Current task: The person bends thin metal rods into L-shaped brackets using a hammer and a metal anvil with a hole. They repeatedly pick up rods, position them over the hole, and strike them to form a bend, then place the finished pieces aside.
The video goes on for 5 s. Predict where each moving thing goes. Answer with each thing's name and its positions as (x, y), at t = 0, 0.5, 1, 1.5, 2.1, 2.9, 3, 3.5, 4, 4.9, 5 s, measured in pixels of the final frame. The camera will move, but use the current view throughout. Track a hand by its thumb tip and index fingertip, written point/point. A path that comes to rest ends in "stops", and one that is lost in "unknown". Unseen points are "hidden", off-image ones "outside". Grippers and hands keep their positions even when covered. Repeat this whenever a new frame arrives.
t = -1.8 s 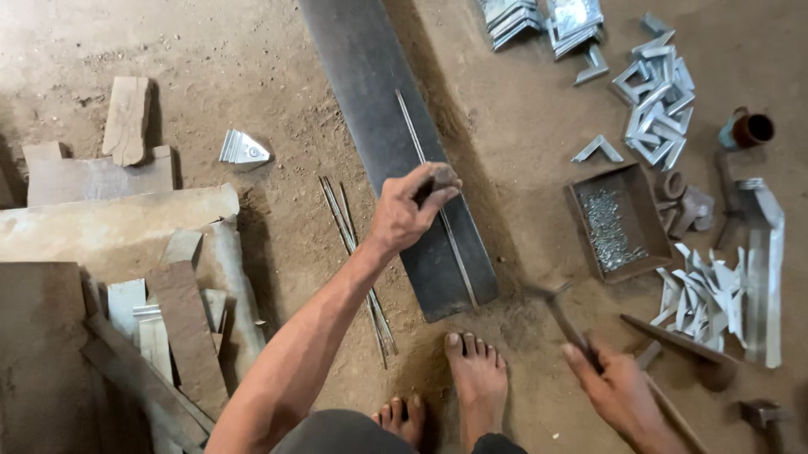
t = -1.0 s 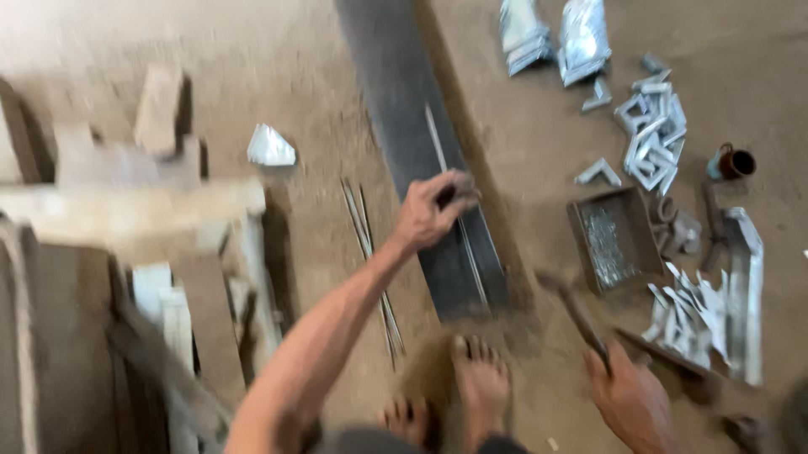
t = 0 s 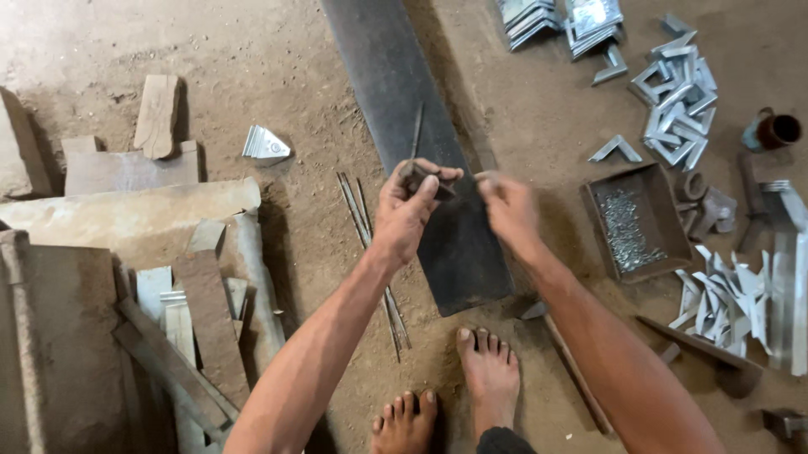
short steel chisel: (423, 180) (396, 228) (368, 277) (338, 329) stops
pair of thin metal rods: (454, 183) (502, 202) (405, 240) (439, 234) (442, 244) (464, 277) (462, 279) (470, 263) (492, 261) (324, 241) (329, 243)
left hand: (435, 180)/(436, 172) (364, 276)/(333, 239) (389, 229)/(405, 233) (443, 255)/(459, 243) (433, 255)/(433, 254) (430, 274)/(436, 271) (430, 274)/(433, 273) (449, 265)/(460, 281) (405, 258)/(405, 269) (353, 252)/(346, 243) (368, 254)/(360, 244)
right hand: (478, 180)/(473, 175) (507, 257)/(499, 255) (469, 257)/(453, 246) (456, 281)/(450, 296) (467, 277)/(447, 280) (487, 279)/(477, 275) (484, 278)/(473, 274) (501, 255)/(493, 250) (494, 258)/(483, 276) (409, 309)/(419, 306) (412, 320)/(419, 318)

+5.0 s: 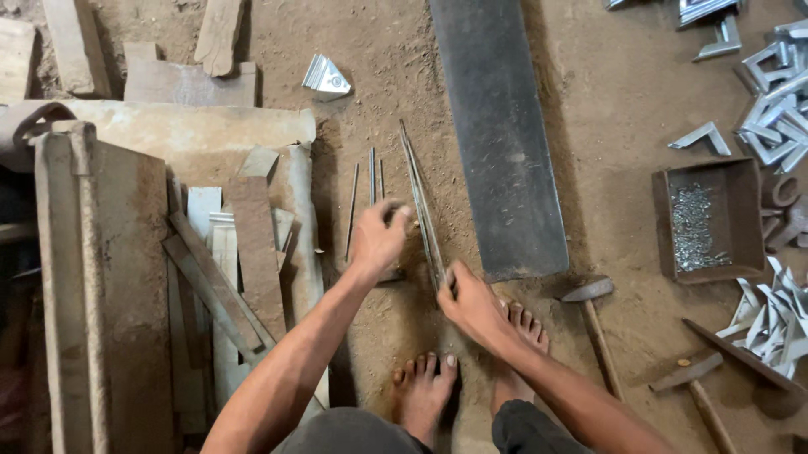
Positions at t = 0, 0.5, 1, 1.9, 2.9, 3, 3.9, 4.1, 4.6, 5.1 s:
wooden-handled hammer: (597, 330) (597, 330) (597, 330) (597, 330) (630, 187) (652, 127) (589, 331) stops
short steel chisel: (389, 274) (389, 274) (389, 274) (517, 122) (537, 142) (536, 143) (486, 170) (418, 288) (397, 304) (375, 321)
pair of thin metal rods: (423, 212) (470, 178) (522, 140) (515, 141) (518, 167) (518, 167) (519, 156) (583, 135) (523, 288) (521, 266)
left hand: (409, 211)/(400, 200) (576, 208)/(604, 195) (519, 150)/(507, 158) (498, 144)/(503, 118) (537, 159)/(537, 149) (538, 158)/(540, 146) (489, 193)/(486, 191) (417, 300)/(419, 278) (486, 287)/(482, 285) (485, 265)/(483, 273)
right hand: (444, 286)/(450, 285) (540, 245)/(536, 229) (533, 285)/(529, 250) (528, 283)/(529, 251) (619, 228)/(625, 210) (589, 239)/(607, 230) (513, 170)/(543, 143) (587, 186)/(584, 176) (529, 308)/(525, 293) (543, 280)/(530, 270)

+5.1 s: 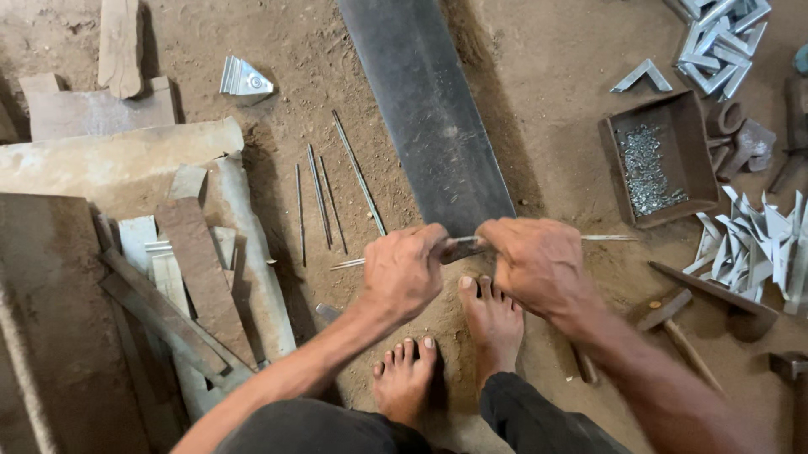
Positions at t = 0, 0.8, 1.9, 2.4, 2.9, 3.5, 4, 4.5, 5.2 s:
wooden-handled hammer: (583, 363) (583, 363) (583, 363) (583, 363) (583, 363) (583, 363) (583, 363) (581, 284) (578, 163)
short steel chisel: (328, 311) (328, 311) (328, 311) (328, 311) (328, 311) (328, 311) (380, 225) (450, 88) (457, 105)
pair of thin metal rods: (465, 240) (460, 316) (301, 227) (356, 159) stops
pair of thin metal rods: (364, 187) (364, 187) (370, 196) (401, 191) (463, 99) (445, 108) (443, 108) (454, 125) (454, 125)
left hand: (440, 242)/(440, 251) (434, 337)/(444, 325) (291, 204)/(308, 209) (392, 155)/(398, 134) (464, 67)/(472, 83) (384, 236)/(380, 252) (369, 213)/(376, 223) (462, 104)/(465, 92) (474, 118)/(476, 109)
right hand: (500, 247)/(486, 239) (478, 335)/(472, 318) (401, 276)/(421, 267) (448, 290)/(448, 285) (494, 236)/(494, 202) (487, 252)/(480, 218) (490, 251)/(483, 216) (511, 262)/(518, 228) (572, 224)/(575, 225)

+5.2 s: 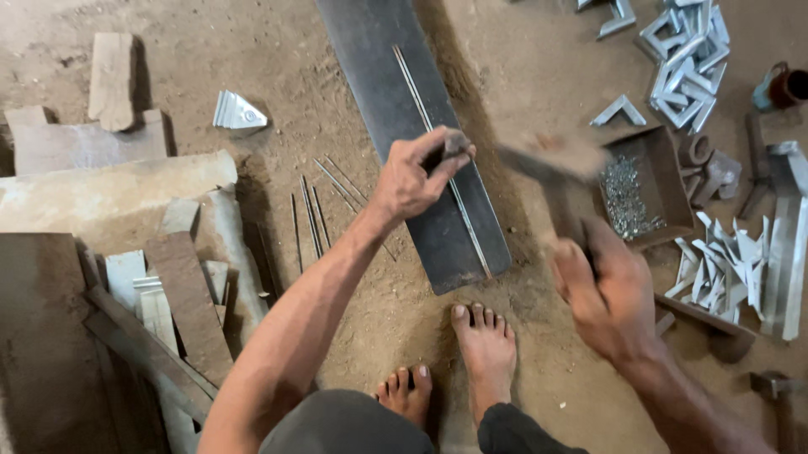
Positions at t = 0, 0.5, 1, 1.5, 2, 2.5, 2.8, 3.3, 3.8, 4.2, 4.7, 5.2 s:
wooden-handled hammer: (562, 202) (561, 270) (560, 318) (560, 318) (560, 318) (560, 318) (560, 318) (560, 318) (560, 318) (593, 342) (616, 378) (616, 378)
short steel chisel: (448, 148) (450, 150) (423, 115) (368, 304) (359, 346) (350, 389) stops
pair of thin metal rods: (443, 164) (443, 164) (443, 164) (498, 144) (460, 265) (439, 356) (417, 294) (285, 232) hidden hidden hidden hidden
oval iron ring: (697, 149) (697, 149) (697, 149) (697, 149) (697, 149) (697, 149) (697, 149) (697, 149) (697, 149) (697, 149) (581, 186) (447, 228)
left hand: (463, 156)/(465, 148) (470, 163)/(468, 151) (446, 104)/(448, 101) (377, 307)/(379, 276) (424, 262)/(420, 268) (404, 343)/(409, 335) (413, 276)/(425, 283) (331, 240)/(264, 226) (352, 244)/(284, 228) (490, 332)/(457, 297) (343, 337)/(346, 305) (341, 290)/(318, 281)
right hand: (559, 260)/(561, 259) (470, 316)/(469, 300) (548, 295)/(574, 258) (518, 186)/(527, 193) (486, 268)/(488, 260) (476, 352)/(465, 341) (432, 286)/(421, 292) (354, 230)/(361, 193) (438, 316)/(431, 294) (571, 358)/(584, 347) (663, 138)/(686, 130) (445, 262)/(410, 246)

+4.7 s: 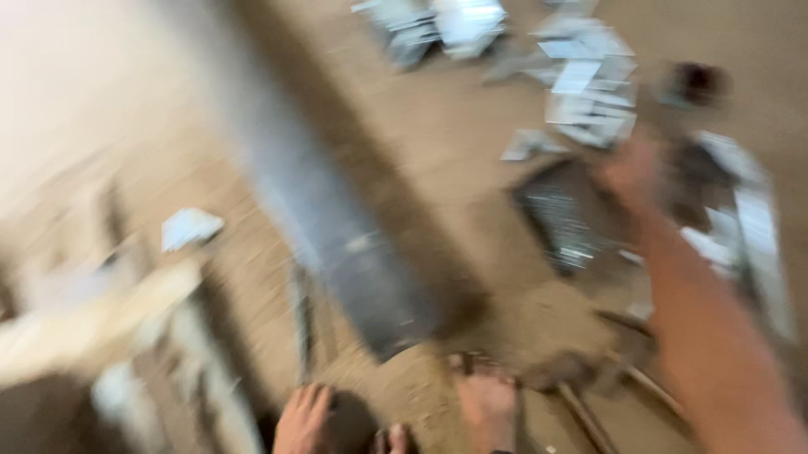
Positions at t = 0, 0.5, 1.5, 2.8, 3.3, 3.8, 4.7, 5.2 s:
wooden-handled hammer: (574, 404) (574, 404) (574, 404) (489, 406) outside stops
oval iron ring: (510, 224) (378, 302) stops
bunch of short metal rods: hidden hidden (309, 291) (302, 297) (320, 313) (394, 275) (347, 263) (341, 279)
left hand: (327, 410)/(325, 377) (315, 365)/(292, 360) (309, 320)/(301, 314) (298, 322)/(303, 323) (321, 346)/(321, 341) (393, 297)/(396, 294) (351, 266)/(353, 259) (352, 302)/(350, 287)
right hand: (591, 153)/(613, 140) (387, 329)/(346, 321) (449, 354)/(464, 332) (516, 395)/(511, 369) (439, 395)/(427, 372) (351, 291)/(337, 291) (376, 271)/(364, 241) (397, 308)/(388, 305)

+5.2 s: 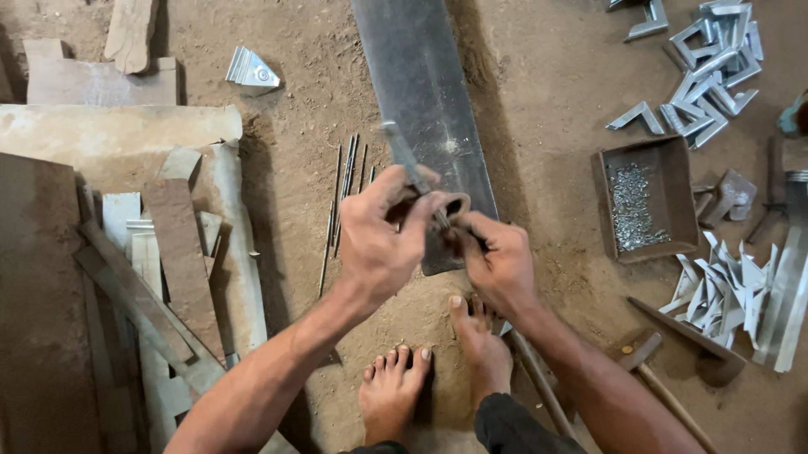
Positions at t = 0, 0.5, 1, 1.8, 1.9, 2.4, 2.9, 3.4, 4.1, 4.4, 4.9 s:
wooden-handled hammer: (533, 375) (533, 375) (564, 353) (520, 253) (574, 298) (531, 255) (511, 246) (578, 309) (542, 241) (537, 243) (495, 248)
bunch of short metal rods: (414, 174) (409, 156) (427, 176) stops
left hand: (429, 198)/(431, 182) (415, 163)/(405, 143) (438, 176)/(425, 165) (442, 175)/(431, 166) (441, 176)/(429, 168) (441, 178)/(428, 171) (442, 178)/(429, 173) (441, 179)/(429, 177) (441, 182)/(429, 182) (442, 184)/(428, 187) (444, 184)/(429, 190)
right hand: (454, 227)/(444, 221) (500, 255)/(513, 227) (571, 385)/(588, 367) (546, 315)/(559, 323) (566, 320)/(559, 329) (548, 311)/(563, 315) (545, 310)/(567, 312) (547, 313)/(559, 314) (560, 307)/(567, 304) (555, 306)/(568, 303) (533, 303)/(564, 310)

